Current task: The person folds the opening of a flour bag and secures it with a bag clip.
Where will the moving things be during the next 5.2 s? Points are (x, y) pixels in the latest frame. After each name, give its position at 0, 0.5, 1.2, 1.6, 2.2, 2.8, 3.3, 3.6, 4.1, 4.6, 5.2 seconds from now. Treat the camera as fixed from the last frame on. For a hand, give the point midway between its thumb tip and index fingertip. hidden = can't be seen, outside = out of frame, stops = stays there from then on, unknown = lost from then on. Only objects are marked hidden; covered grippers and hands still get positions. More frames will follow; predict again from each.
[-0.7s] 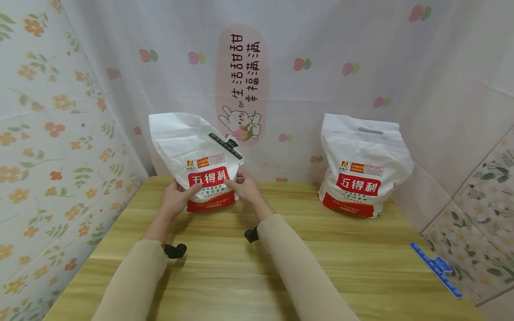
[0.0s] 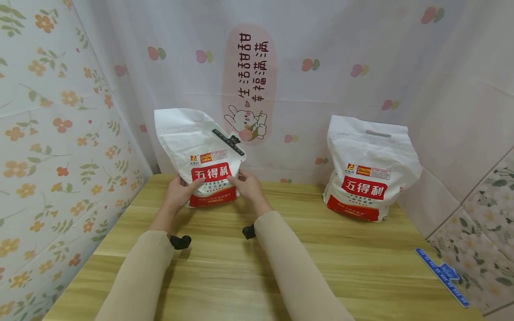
left hand: (201, 174) (201, 174) (189, 184) (205, 195) (234, 207) (257, 211) (282, 205) (298, 200) (321, 193) (337, 184) (347, 174)
right hand: (234, 173) (234, 172) (243, 178) (253, 188) (275, 201) (297, 208) (320, 207) (337, 202) (382, 192) (402, 190) (407, 187)

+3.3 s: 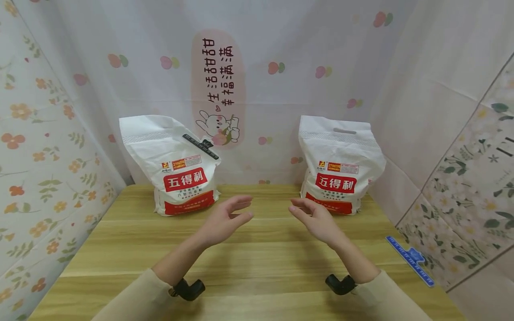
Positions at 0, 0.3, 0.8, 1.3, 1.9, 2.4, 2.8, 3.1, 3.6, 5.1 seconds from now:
white flour bag with handle slot: (339, 166) (339, 166) (339, 166) (339, 166) (339, 166) (338, 165) (338, 165) (337, 166) (333, 171) (323, 179)
left hand: (256, 206) (271, 200) (293, 191) (309, 182) (318, 171) (326, 173) (324, 175) (322, 177) (319, 183) (310, 194)
right hand: (293, 205) (310, 199) (351, 186) (369, 183) (375, 179) (366, 179) (363, 179) (361, 181) (355, 187) (344, 196)

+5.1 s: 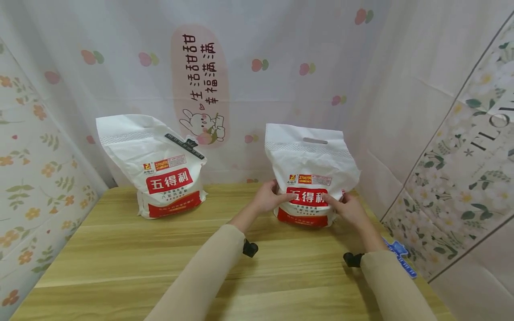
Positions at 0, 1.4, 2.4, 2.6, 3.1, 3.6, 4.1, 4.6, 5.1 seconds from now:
white flour bag with handle slot: (309, 177) (289, 183) (267, 187) (263, 188) (253, 189) (247, 192) (242, 193) (237, 194) (233, 195)
left hand: (297, 192) (276, 199) (254, 203) (249, 205) (240, 208) (233, 210) (227, 212) (223, 213) (218, 214)
right hand: (330, 193) (312, 199) (292, 202) (288, 203) (279, 206) (274, 208) (268, 210) (264, 211) (261, 211)

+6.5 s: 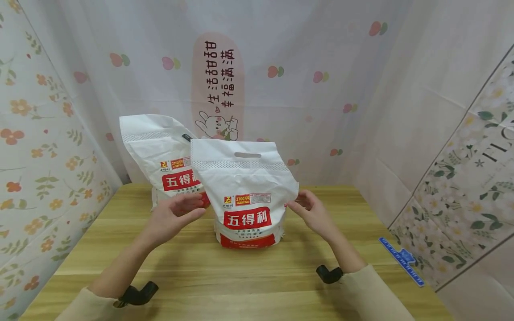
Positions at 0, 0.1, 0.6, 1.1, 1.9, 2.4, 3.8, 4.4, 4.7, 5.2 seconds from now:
left hand: (206, 206) (207, 202) (249, 165) (271, 143) (269, 149) (269, 156) (259, 172) (257, 168) (257, 168) (254, 171)

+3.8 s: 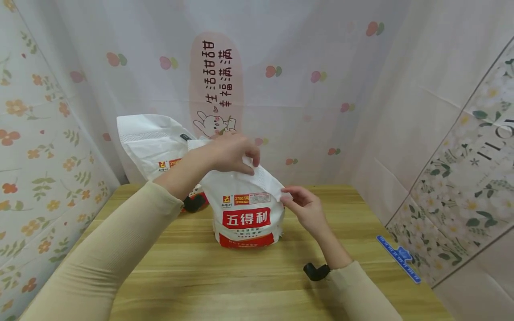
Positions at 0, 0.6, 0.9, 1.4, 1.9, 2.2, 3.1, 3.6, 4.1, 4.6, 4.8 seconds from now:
right hand: (285, 196) (283, 196) (285, 195) (283, 197) (269, 184) (269, 184) (282, 197) (287, 200) stops

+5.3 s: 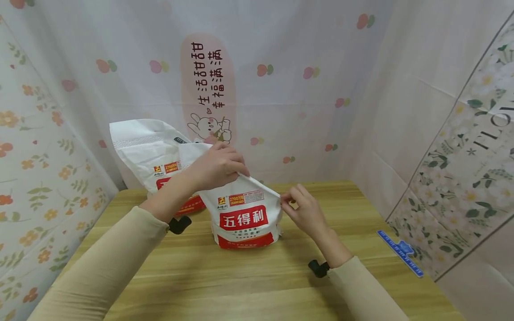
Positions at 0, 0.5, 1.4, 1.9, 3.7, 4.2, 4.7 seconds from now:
blue bag clip: (402, 251) (402, 251) (402, 251) (402, 251) (386, 247) (384, 248) hidden
right hand: (285, 202) (287, 202) (366, 213) (398, 225) (395, 246) (398, 248) unknown

